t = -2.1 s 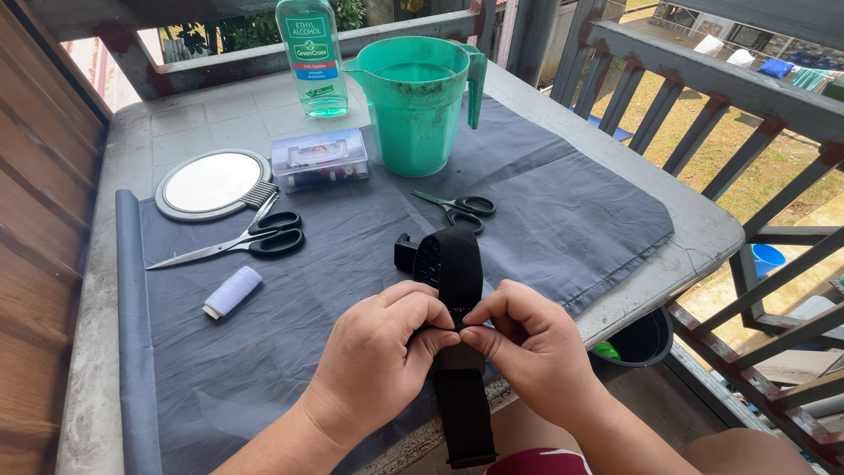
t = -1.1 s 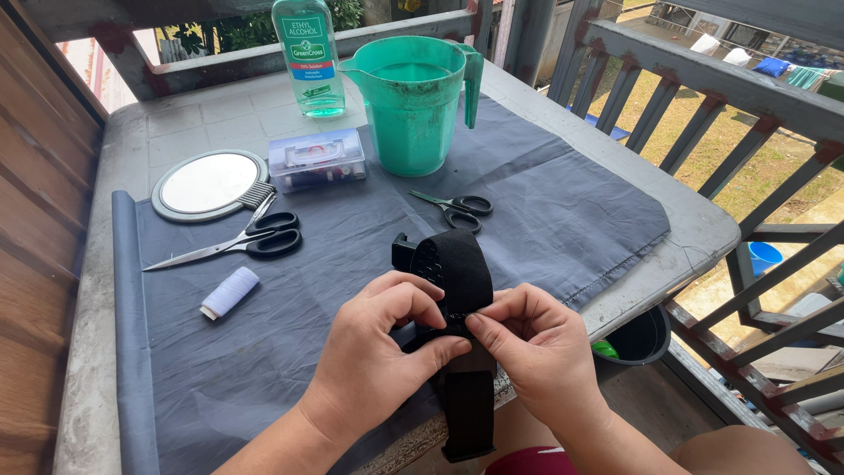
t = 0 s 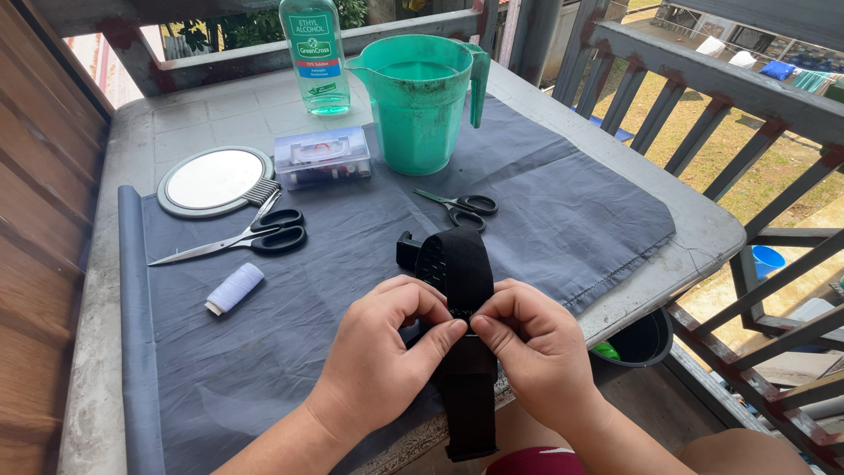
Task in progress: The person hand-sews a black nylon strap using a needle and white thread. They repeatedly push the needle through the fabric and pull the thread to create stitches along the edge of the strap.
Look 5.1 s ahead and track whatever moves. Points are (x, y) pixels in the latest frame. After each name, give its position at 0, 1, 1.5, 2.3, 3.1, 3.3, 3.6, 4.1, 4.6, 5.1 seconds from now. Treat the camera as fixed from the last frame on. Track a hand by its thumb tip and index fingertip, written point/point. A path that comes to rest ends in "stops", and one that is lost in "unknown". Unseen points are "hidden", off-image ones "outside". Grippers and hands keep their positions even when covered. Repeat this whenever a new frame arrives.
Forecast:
left hand: (456, 331)/(439, 334) (461, 331)/(453, 332) (457, 324)/(450, 326) (469, 338)/(461, 324) (464, 334)/(448, 332) (471, 330)/(450, 305) (466, 339)/(453, 331) (456, 328)/(453, 339) (466, 337)/(450, 351) (463, 341)/(451, 337)
right hand: (475, 324)/(484, 330) (484, 331)/(496, 291) (471, 338)/(476, 315) (488, 325)/(499, 325) (485, 327)/(496, 322) (489, 325)/(505, 318) (492, 326)/(508, 317) (522, 302)/(497, 285) (518, 307)/(510, 303) (487, 346)/(492, 332)

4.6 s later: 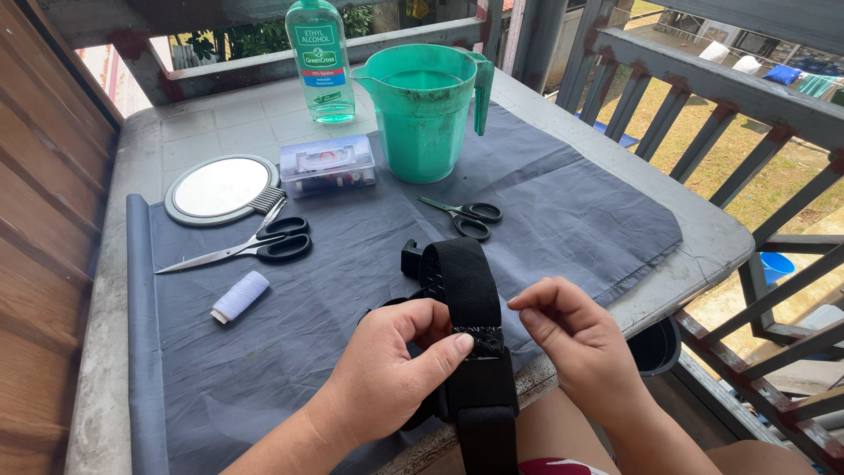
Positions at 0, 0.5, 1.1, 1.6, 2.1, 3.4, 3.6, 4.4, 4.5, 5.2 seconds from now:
sewing needle with white thread: (485, 343) (480, 351) (486, 333) (492, 348) (478, 350) (490, 339) (489, 348) (497, 327) (493, 332) (495, 346)
left hand: (470, 342)/(455, 357) (468, 346)/(456, 342) (474, 345)/(462, 333) (481, 349)/(464, 334) (466, 340)/(462, 343) (475, 350)/(458, 346) (476, 353)/(450, 351) (465, 343)/(469, 343) (469, 348)/(469, 354) (471, 352)/(476, 354)
right hand: (522, 313)/(515, 308) (492, 351)/(496, 338) (495, 340)/(508, 348) (504, 330)/(502, 334) (497, 342)/(487, 322) (494, 335)/(488, 329) (492, 337)/(501, 345) (512, 337)/(509, 331) (505, 336)/(506, 333) (491, 347)/(506, 353)

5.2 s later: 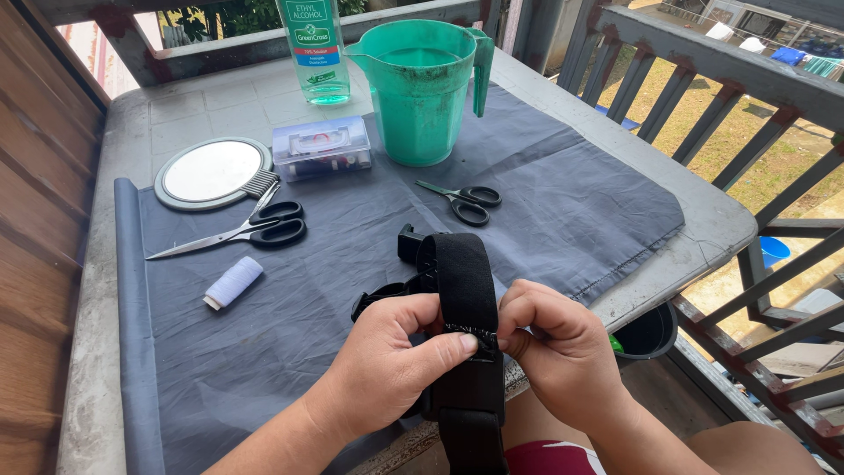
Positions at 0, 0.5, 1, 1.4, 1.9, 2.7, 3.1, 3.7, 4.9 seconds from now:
sewing needle with white thread: (496, 338) (495, 332) (486, 352) (484, 349) (486, 351) (718, 269) (571, 306) (491, 343) (490, 354)
left hand: (472, 344)/(477, 346) (469, 340)/(471, 347) (475, 346)/(479, 349) (471, 342)/(466, 349) (476, 347)/(447, 360) (478, 346)/(448, 356) (466, 338)/(452, 345) (465, 336)/(451, 343) (466, 332)/(444, 347)
right hand: (492, 339)/(507, 345) (505, 334)/(508, 337) (506, 334)/(511, 339) (501, 340)/(513, 321) (494, 344)/(503, 349) (725, 266)/(727, 285) (581, 320)/(582, 306) (504, 357)/(512, 354) (496, 381)/(506, 365)

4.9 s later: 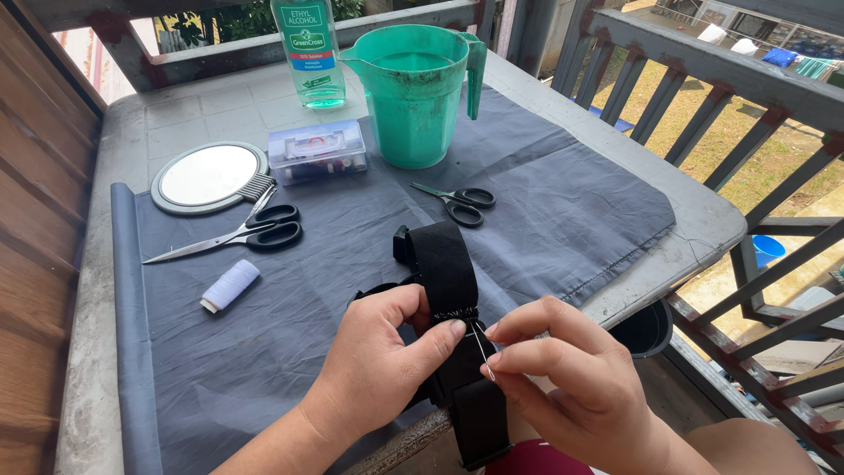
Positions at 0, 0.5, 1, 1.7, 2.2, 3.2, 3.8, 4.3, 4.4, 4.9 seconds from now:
black nylon strap with buckles: (456, 325) (464, 329) (473, 338) (473, 345) (474, 342) (479, 343) (479, 346) stops
sewing needle with white thread: (483, 350) (484, 356) (494, 366) (558, 291) (600, 272) (510, 322) hidden hidden hidden (490, 367)
left hand: (460, 329)/(439, 344) (471, 339)/(444, 351) (476, 349)/(458, 361) (472, 354)/(470, 355) (474, 351)/(470, 355) (483, 358)/(473, 356) (481, 352)/(475, 359) (481, 355)/(476, 361) stops
right hand: (489, 376)/(498, 360) (486, 363)/(500, 362) (519, 327)/(524, 308) (570, 296)/(571, 296) (606, 277)/(615, 275) (512, 324)/(503, 325) (521, 338)/(513, 345) (516, 334)/(508, 340) (520, 335)/(509, 340) (508, 344)/(502, 351)

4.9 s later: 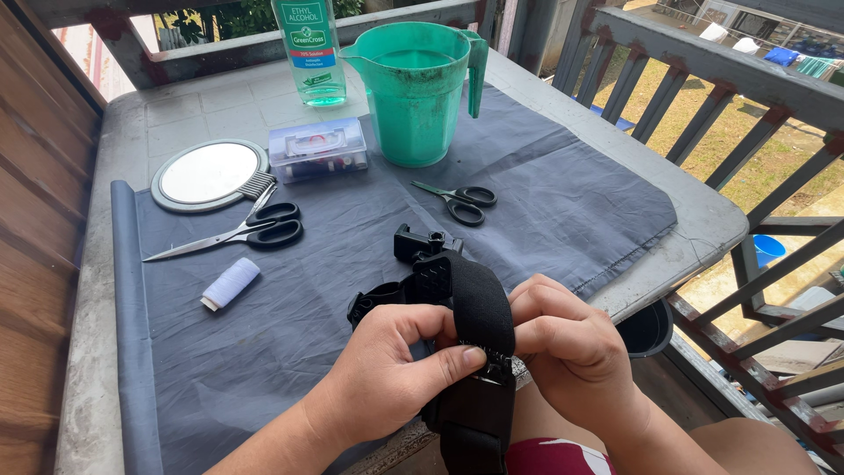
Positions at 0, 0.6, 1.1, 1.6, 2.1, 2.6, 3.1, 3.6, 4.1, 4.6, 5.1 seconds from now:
black nylon strap with buckles: (481, 351) (478, 346) (478, 344) (472, 341) (466, 334) (469, 336) (481, 337) (485, 336) (484, 335) (487, 337) (484, 330)
sewing needle with white thread: (491, 368) (489, 359) (487, 363) (489, 355) (668, 319) (573, 298) (505, 348) (499, 341) (497, 341) (506, 344) (516, 347)
left hand: (481, 357)/(483, 361) (479, 349)/(466, 363) (479, 348)/(465, 354) (475, 349)/(449, 358) (466, 338)/(449, 334) (469, 350)/(449, 323) (478, 349)/(457, 339) (486, 349)/(466, 336) (482, 345)/(463, 338) (487, 353)/(482, 339) (478, 336)/(462, 331)
right hand: (509, 345)/(503, 352) (500, 342)/(506, 336) (501, 348)/(506, 335) (498, 351)/(502, 359) (665, 318)/(666, 312) (580, 303)/(591, 299) (519, 361)/(534, 356) (507, 360)/(530, 357) (503, 358)/(526, 360) (500, 350)/(516, 349) (519, 369)/(533, 359)

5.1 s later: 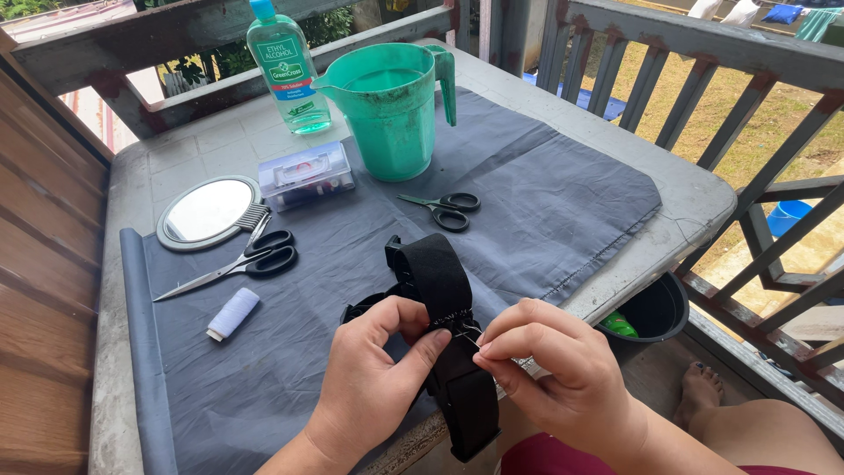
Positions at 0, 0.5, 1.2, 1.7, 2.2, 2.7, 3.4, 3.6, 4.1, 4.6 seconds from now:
black nylon strap with buckles: (451, 330) (451, 334) (464, 353) (439, 350) (452, 346) (450, 353) (467, 351) stops
sewing needle with white thread: (473, 343) (461, 343) (483, 389) (545, 280) (563, 269) (572, 249) (572, 244) (566, 248) (498, 314) (491, 352)
left hand: (445, 336)/(431, 333) (454, 345)/(439, 340) (459, 362)/(462, 347) (427, 338)/(442, 312) (440, 344)/(448, 328) (442, 357)/(459, 334) (452, 376)/(452, 339) (455, 375)/(452, 349) (448, 364)/(453, 347) (448, 356)/(456, 347)
right hand: (479, 363)/(488, 352) (468, 367)/(471, 342) (473, 354)/(478, 350) (549, 287)/(556, 285) (577, 257)/(558, 265) (577, 252)/(568, 257) (580, 250)/(574, 256) (567, 253)/(564, 258) (496, 320)/(497, 319) (482, 339)/(475, 338)

